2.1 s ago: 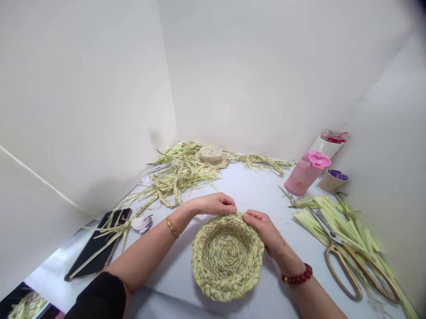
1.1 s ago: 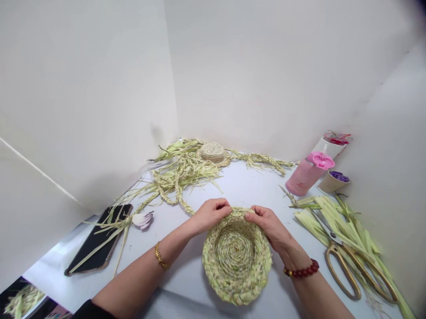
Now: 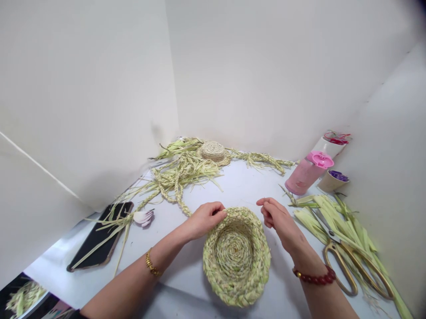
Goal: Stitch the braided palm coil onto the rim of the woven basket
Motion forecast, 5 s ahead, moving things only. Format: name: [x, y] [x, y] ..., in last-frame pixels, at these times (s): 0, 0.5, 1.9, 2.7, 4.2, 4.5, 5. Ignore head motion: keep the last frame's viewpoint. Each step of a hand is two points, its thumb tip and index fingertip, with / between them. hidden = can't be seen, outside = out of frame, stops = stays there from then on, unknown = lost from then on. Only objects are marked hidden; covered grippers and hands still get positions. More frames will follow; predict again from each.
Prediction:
sewing needle with thread: [257, 204] [235, 219] [231, 220] hidden hidden hidden hidden
left hand: [226, 213]/[223, 221] [226, 215]/[224, 221] [228, 218]/[228, 223] [228, 219]/[229, 225] [230, 221]/[227, 229] stops
right hand: [261, 203]/[257, 206] [241, 219]/[238, 225] [240, 221]/[238, 226] [241, 222]/[237, 229] [286, 160]/[285, 166] [242, 203]/[244, 209] [366, 129]/[359, 126]

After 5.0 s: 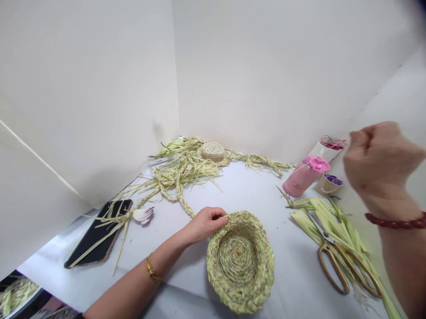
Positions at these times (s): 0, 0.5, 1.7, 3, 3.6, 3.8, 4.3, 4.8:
woven palm basket: [240, 262] [241, 263] [235, 256] [232, 257] stops
left hand: [230, 221]/[227, 228] [229, 221]/[227, 228] [232, 213]/[227, 220] [225, 213]/[224, 220] stops
right hand: [362, 136]/[356, 133] [324, 174]/[328, 168] [250, 212]/[251, 220] [239, 220]/[237, 228] [238, 219]/[236, 226] [238, 219]/[235, 226] [236, 220]/[234, 226] [238, 223]/[237, 230]

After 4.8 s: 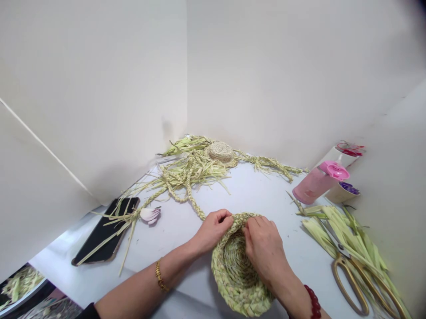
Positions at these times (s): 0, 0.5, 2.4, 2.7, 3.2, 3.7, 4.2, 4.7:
woven palm basket: [241, 266] [240, 266] [253, 273] [253, 273] [253, 274] [250, 267] [246, 259] [249, 265]
long braided palm strand: [193, 202] [193, 202] [194, 204] [194, 203] [195, 203] [194, 201] [199, 195] [200, 190]
left hand: [234, 220]/[234, 227] [233, 221]/[234, 229] [237, 226]/[235, 233] [237, 226]/[236, 233] [237, 226]/[237, 232] [242, 219]/[242, 224] [256, 217]/[254, 217] [248, 218]/[241, 223]
right hand: [249, 228]/[247, 236] [246, 225]/[244, 233] [283, 194]/[283, 198] [249, 206]/[251, 214] [324, 169]/[323, 174] [261, 224]/[264, 227] [273, 231]/[277, 242] [262, 229]/[268, 234]

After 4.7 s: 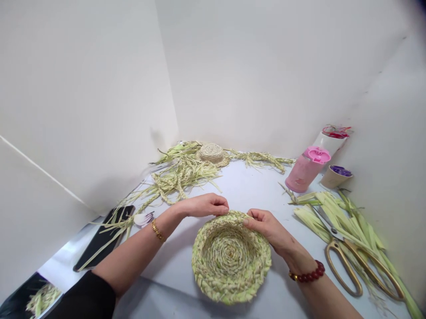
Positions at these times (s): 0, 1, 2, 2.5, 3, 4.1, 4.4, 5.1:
woven palm basket: [231, 257] [228, 262] [224, 256] stops
long braided palm strand: [181, 191] [182, 196] [182, 203] stops
left hand: [229, 213]/[223, 218] [226, 217]/[224, 223] [219, 214]/[221, 220] [218, 214]/[217, 220] [220, 216]/[220, 224] stops
right hand: [243, 222]/[252, 226] [237, 220]/[247, 225] [235, 221]/[233, 227] [233, 225]/[232, 233] [229, 222]/[228, 229] [229, 226]/[230, 232] [234, 226]/[230, 233] [230, 226]/[230, 233]

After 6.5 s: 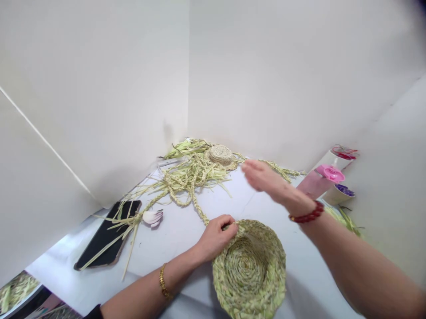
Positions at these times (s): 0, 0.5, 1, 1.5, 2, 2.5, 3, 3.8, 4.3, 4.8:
woven palm basket: [249, 269] [249, 269] [248, 271] [251, 273] [255, 262] [253, 239] [276, 222] [260, 258] [262, 260] [257, 253]
long braided palm strand: [197, 206] [197, 205] [198, 206] [198, 207] [205, 204] [205, 206] [196, 211] [215, 224] stops
left hand: [236, 227]/[235, 234] [236, 225]/[235, 234] [235, 227]/[235, 235] [237, 225]/[236, 234] [252, 221]/[247, 225] [250, 211]/[243, 214] [254, 218]/[253, 211] [251, 315]/[258, 294] [253, 257]/[244, 224] [263, 256]/[251, 219]
right hand: [247, 162]/[249, 172] [270, 193]/[270, 192] [288, 171]/[286, 175] [306, 188]/[307, 193] [276, 224]/[279, 231] [281, 237]/[285, 245] [305, 242]/[306, 243] [295, 236]/[287, 237] unknown

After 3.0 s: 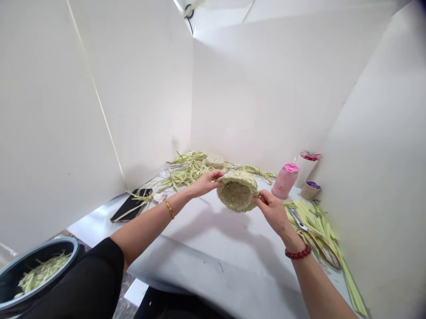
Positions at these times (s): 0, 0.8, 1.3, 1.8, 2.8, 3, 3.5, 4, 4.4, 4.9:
woven palm basket: [237, 191] [229, 219] [230, 218] [229, 219] [228, 217] [229, 218] [233, 223] [233, 220] [235, 217] [236, 214]
long braided palm strand: [186, 182] [199, 194] [199, 194] [199, 194] [199, 194] [199, 194] [199, 194] [199, 194] [199, 194] [195, 193]
left hand: [223, 188]/[223, 185] [219, 251]/[226, 242] [223, 215]/[220, 197] [231, 217]/[228, 199] [221, 206]/[222, 192] [238, 216]/[243, 200] [241, 221]/[245, 209] [230, 203]/[232, 190] [219, 237]/[219, 227] [221, 218]/[224, 216]

